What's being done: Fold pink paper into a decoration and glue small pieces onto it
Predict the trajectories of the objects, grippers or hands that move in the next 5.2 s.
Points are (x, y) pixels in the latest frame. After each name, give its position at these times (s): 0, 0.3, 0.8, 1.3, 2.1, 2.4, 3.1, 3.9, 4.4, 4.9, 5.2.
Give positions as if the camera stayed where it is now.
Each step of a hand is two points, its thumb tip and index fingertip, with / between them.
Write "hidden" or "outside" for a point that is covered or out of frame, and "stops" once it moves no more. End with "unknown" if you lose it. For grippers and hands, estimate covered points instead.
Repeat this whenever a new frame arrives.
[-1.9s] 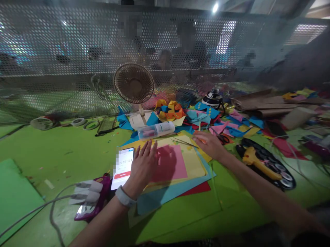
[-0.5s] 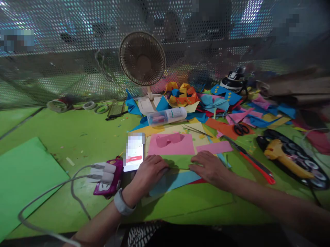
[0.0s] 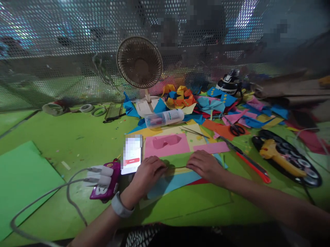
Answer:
left hand: (166, 168)/(166, 170) (165, 166)/(164, 169) (159, 167)/(159, 169) (189, 188)/(183, 163) (197, 199)/(186, 163) stops
right hand: (188, 167)/(188, 166) (187, 163)/(190, 164) (188, 163)/(191, 163) (188, 163)/(190, 164) (187, 163)/(190, 163) (187, 165)/(191, 163) (199, 163)/(204, 160) (193, 184)/(189, 163) (192, 185)/(188, 163) (213, 177)/(210, 157) (195, 185)/(189, 163)

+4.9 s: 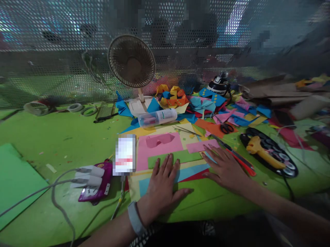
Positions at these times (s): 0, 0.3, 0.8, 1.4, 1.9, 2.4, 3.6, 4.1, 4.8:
green paper strip: (174, 158) (170, 159) (169, 160) (170, 162) (165, 163) (169, 162) (182, 158) (186, 158) (174, 163)
left hand: (188, 193)/(181, 161) (188, 195)/(180, 163) (203, 198)/(183, 161) (194, 198)/(164, 165) (180, 201)/(150, 169) (167, 171)/(161, 172) (178, 166)/(164, 176) (191, 164)/(177, 175) (156, 170)/(145, 193)
right hand: (204, 174)/(201, 155) (188, 183)/(181, 161) (188, 187)/(180, 164) (189, 188)/(180, 165) (188, 188)/(180, 164) (181, 165)/(184, 161) (201, 164)/(209, 161) stops

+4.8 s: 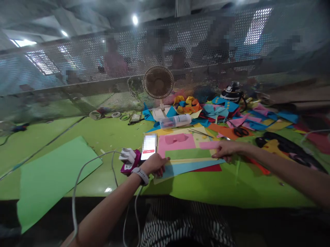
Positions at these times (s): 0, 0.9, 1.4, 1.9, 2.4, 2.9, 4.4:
green paper strip: (188, 154) (180, 152) (179, 151) (180, 151) (179, 151) (179, 151) (177, 149)
red and black utility knife: (254, 163) (254, 163) (245, 152) (252, 157) (262, 148) (271, 125) (240, 129)
pink paper strip: (211, 145) (211, 145) (211, 145) (211, 145) (211, 145) (238, 130) (226, 146)
left hand: (173, 157)/(164, 173) (188, 179)/(182, 157) (187, 176)/(188, 155) (190, 178)/(190, 156) (193, 179)/(191, 156) (199, 179)/(198, 155) (216, 134)/(219, 139)
right hand: (212, 158)/(221, 158) (212, 156)/(220, 156) (247, 147)/(251, 151) (245, 156)/(248, 154) (264, 151)/(264, 151) (268, 131)/(264, 128) (246, 135)/(244, 123)

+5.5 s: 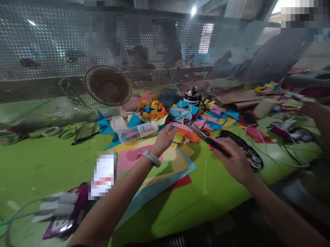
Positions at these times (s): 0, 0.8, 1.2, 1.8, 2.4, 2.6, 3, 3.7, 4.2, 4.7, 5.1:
green paper strip: (155, 170) (146, 173) (146, 173) (147, 171) (147, 171) (147, 171) (147, 171) stops
red and black utility knife: (211, 141) (190, 169) (190, 170) (191, 169) (193, 172) (192, 173) (190, 175) (188, 176) (181, 176) stops
left hand: (178, 127)/(176, 124) (170, 207)/(167, 176) (171, 205)/(167, 175) (172, 205)/(168, 175) (172, 206)/(168, 175) (173, 206)/(168, 175) (172, 207)/(168, 175) (169, 208)/(163, 173) (165, 211)/(158, 176) stops
right hand: (214, 150)/(211, 140) (195, 172)/(188, 166) (195, 173)/(187, 167) (204, 173)/(189, 168) (209, 177)/(191, 171) (205, 178)/(190, 171) (205, 180)/(189, 173) (201, 182)/(186, 175) (192, 181)/(179, 174) (191, 183)/(179, 176) (191, 184)/(178, 177)

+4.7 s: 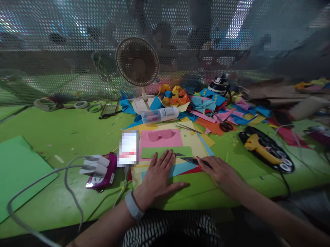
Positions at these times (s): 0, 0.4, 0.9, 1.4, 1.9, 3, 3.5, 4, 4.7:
red and black utility knife: (199, 161) (200, 161) (199, 160) (198, 160) (198, 161) (194, 161) (194, 163) (191, 163) (194, 161)
left hand: (184, 187)/(178, 157) (184, 188)/(178, 156) (184, 187)/(178, 157) (184, 188)/(178, 156) (186, 186)/(179, 156) (182, 190)/(175, 158) (175, 186)/(169, 156) (175, 190)/(168, 158) (179, 190)/(172, 158)
right hand: (210, 169)/(197, 160) (210, 169)/(197, 161) (210, 165)/(195, 158) (209, 167)/(195, 159) (210, 167)/(196, 159) (203, 166)/(191, 160) (205, 169)/(192, 162) (200, 168)/(187, 161) (204, 168)/(192, 161)

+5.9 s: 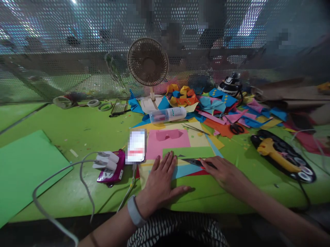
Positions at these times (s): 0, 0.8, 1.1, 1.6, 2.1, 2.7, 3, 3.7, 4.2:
red and black utility knife: (204, 163) (201, 161) (200, 160) (198, 162) (199, 163) (196, 162) (194, 164) (191, 163) (191, 164)
right hand: (214, 169)/(200, 161) (212, 167)/(198, 159) (210, 165)/(196, 158) (207, 167)/(196, 160) (209, 168)/(196, 161) (205, 168)/(191, 160) (205, 169)/(191, 162) (203, 169)/(187, 161) (201, 169)/(188, 162)

